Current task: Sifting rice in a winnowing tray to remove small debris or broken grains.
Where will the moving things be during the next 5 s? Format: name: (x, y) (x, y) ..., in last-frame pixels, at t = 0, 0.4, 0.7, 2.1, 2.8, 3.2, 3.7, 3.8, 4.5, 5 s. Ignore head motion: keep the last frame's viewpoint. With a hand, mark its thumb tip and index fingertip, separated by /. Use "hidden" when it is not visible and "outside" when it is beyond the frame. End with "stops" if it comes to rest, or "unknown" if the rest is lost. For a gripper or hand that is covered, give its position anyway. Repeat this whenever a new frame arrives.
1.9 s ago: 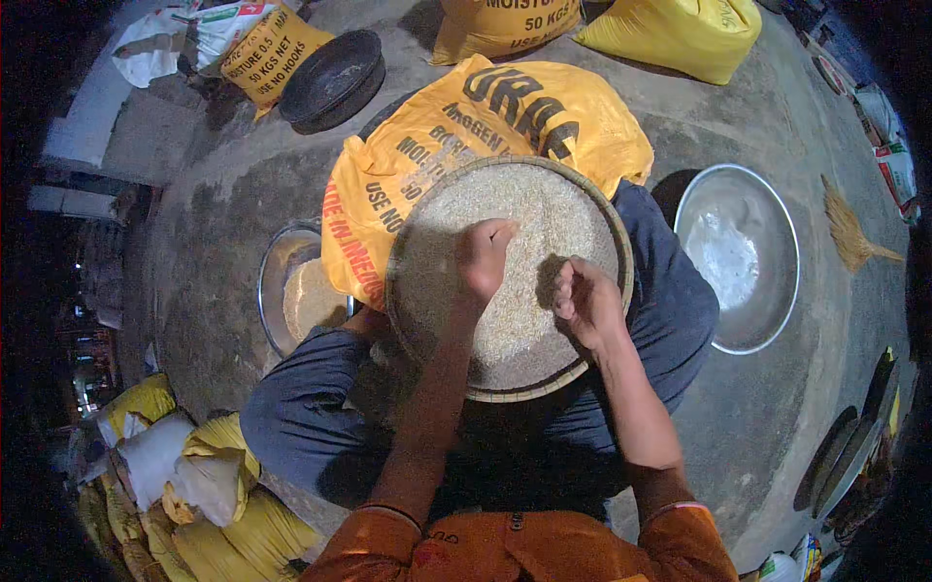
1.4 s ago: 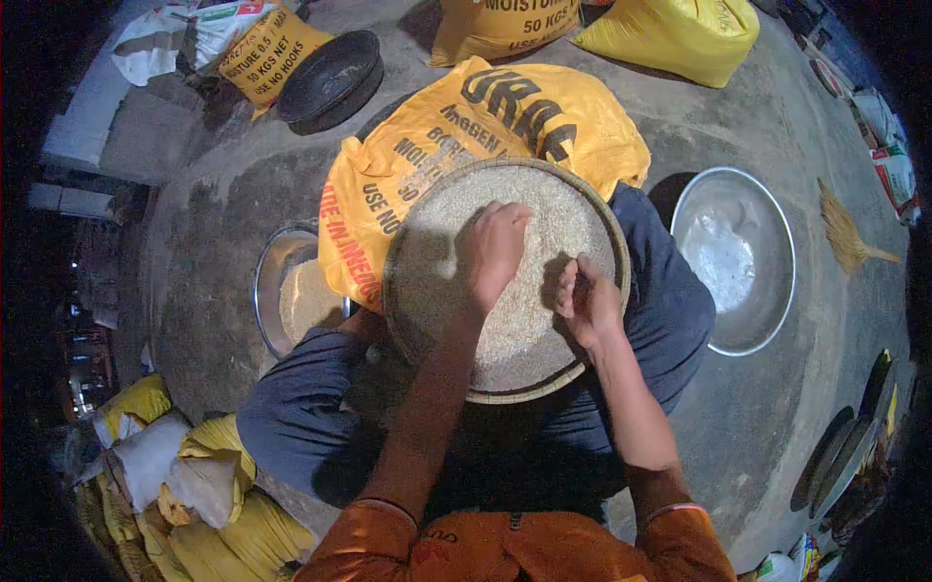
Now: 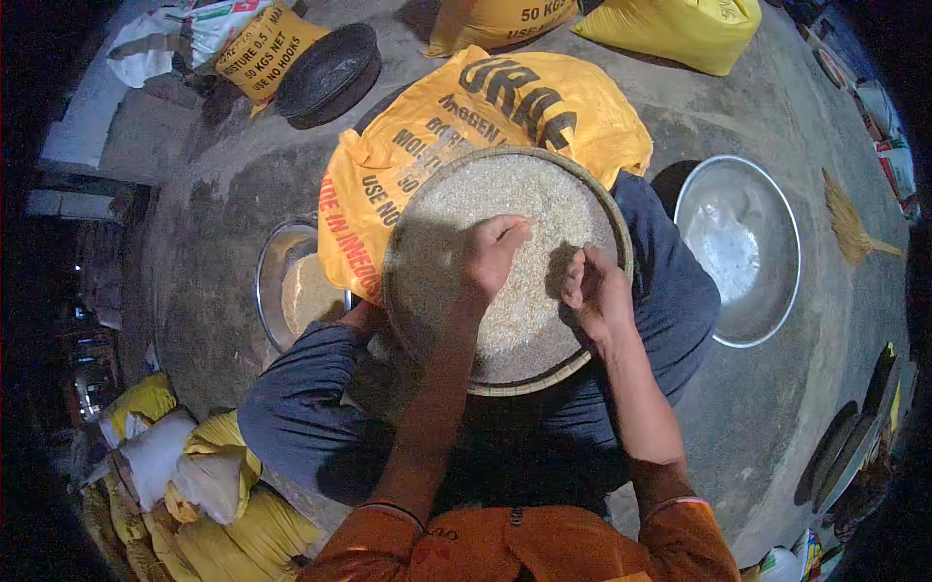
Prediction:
left hand: (526, 229)/(528, 227) (562, 272)/(568, 270) (547, 263)/(549, 258) (496, 286)/(496, 282) (506, 268)/(504, 269) (510, 266)/(505, 268) (564, 242)/(567, 220) (556, 272)/(559, 254) (557, 194)/(568, 192) (541, 204)/(546, 204)
right hand: (589, 247)/(582, 261) (578, 245)/(565, 256) (585, 249)/(574, 261) (593, 257)/(584, 268) (581, 259)/(573, 273) (588, 257)/(579, 270) (591, 259)/(581, 270) (594, 260)/(584, 271) (596, 259)/(585, 271) (608, 259)/(598, 268)

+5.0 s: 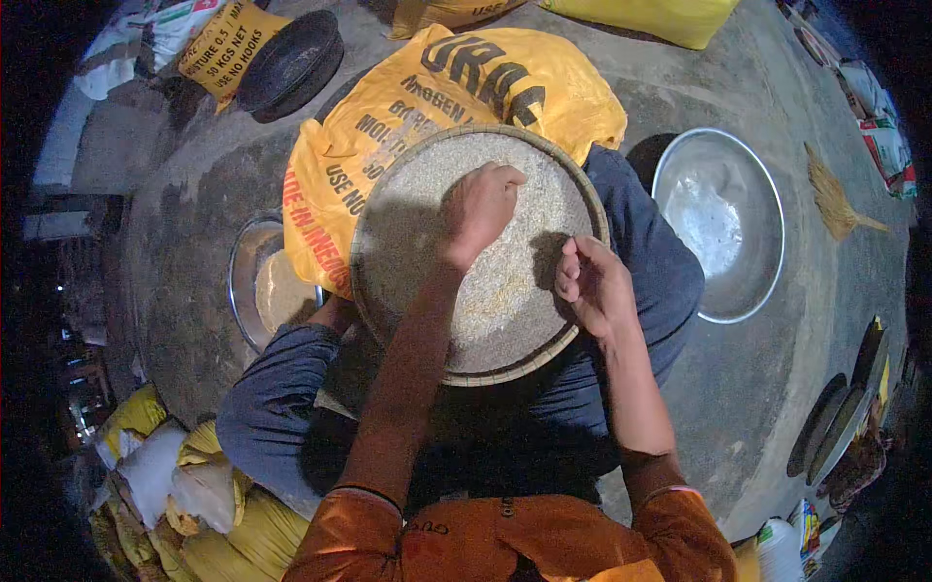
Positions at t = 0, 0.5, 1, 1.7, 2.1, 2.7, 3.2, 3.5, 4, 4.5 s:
left hand: (509, 184)/(515, 183) (514, 226)/(515, 216) (507, 221)/(504, 220) (521, 269)/(520, 268) (519, 282)/(512, 278) (500, 227)/(502, 222) (447, 213)/(454, 209) (467, 157)/(460, 142) (468, 265)/(467, 256) (403, 215)/(396, 207)
right hand: (583, 238)/(572, 249) (582, 238)/(572, 252) (580, 238)/(569, 250) (534, 255)/(532, 267) (533, 258)/(536, 273) (569, 237)/(567, 252) (564, 242)/(567, 257) (552, 241)/(555, 260) (557, 242)/(562, 261) (537, 243)/(540, 259)

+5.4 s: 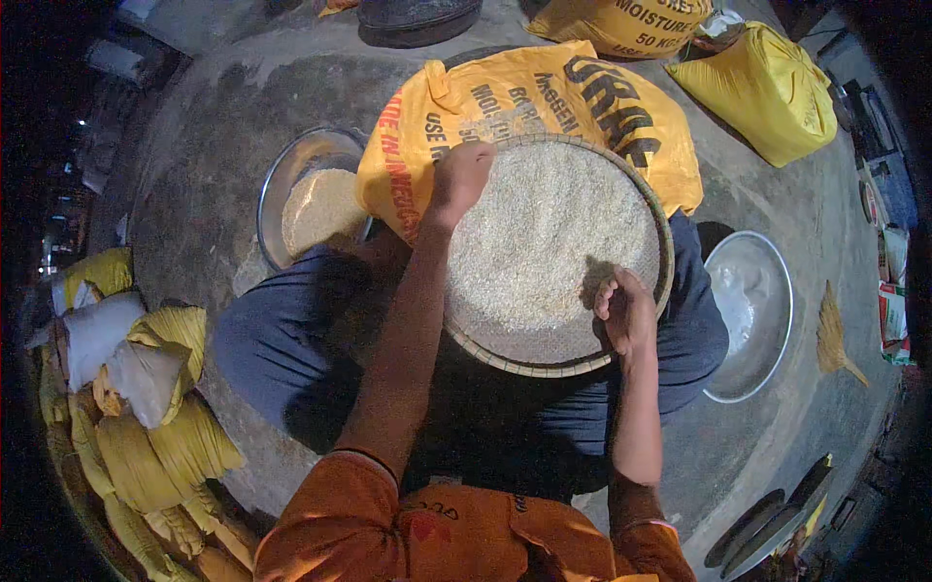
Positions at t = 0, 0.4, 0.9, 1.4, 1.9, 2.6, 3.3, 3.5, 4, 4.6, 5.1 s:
left hand: (494, 157)/(494, 154) (574, 211)/(575, 199) (474, 208)/(478, 200) (476, 209)/(473, 208) (468, 220)/(468, 219) (534, 249)/(546, 247) (547, 281)/(549, 271) (539, 280)/(540, 271) (552, 274)/(561, 267) (573, 289)/(589, 286) (466, 213)/(467, 206)
right hand: (618, 266)/(616, 281) (617, 266)/(616, 281) (615, 266)/(613, 281) (616, 266)/(616, 280) (614, 265)/(612, 281) (613, 263)/(611, 277) (613, 264)/(611, 278) (610, 264)/(608, 277) (592, 268)/(584, 276) (593, 264)/(570, 275) (598, 267)/(587, 283)

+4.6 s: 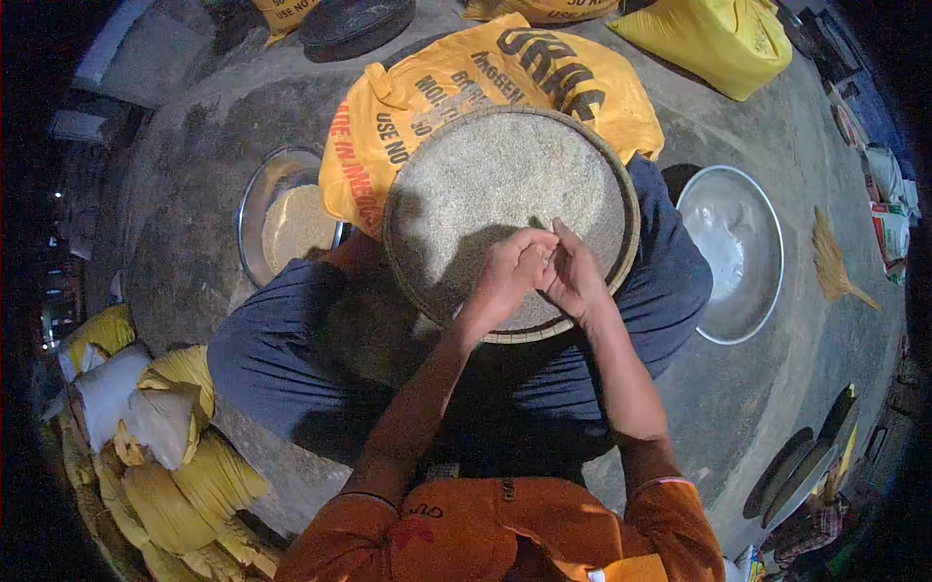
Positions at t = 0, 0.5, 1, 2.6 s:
left hand: (537, 250)/(554, 244) (425, 199)/(424, 192) (424, 195)/(432, 197) (423, 238)/(422, 239)
right hand: (555, 223)/(534, 238) (561, 225)/(552, 242) stops

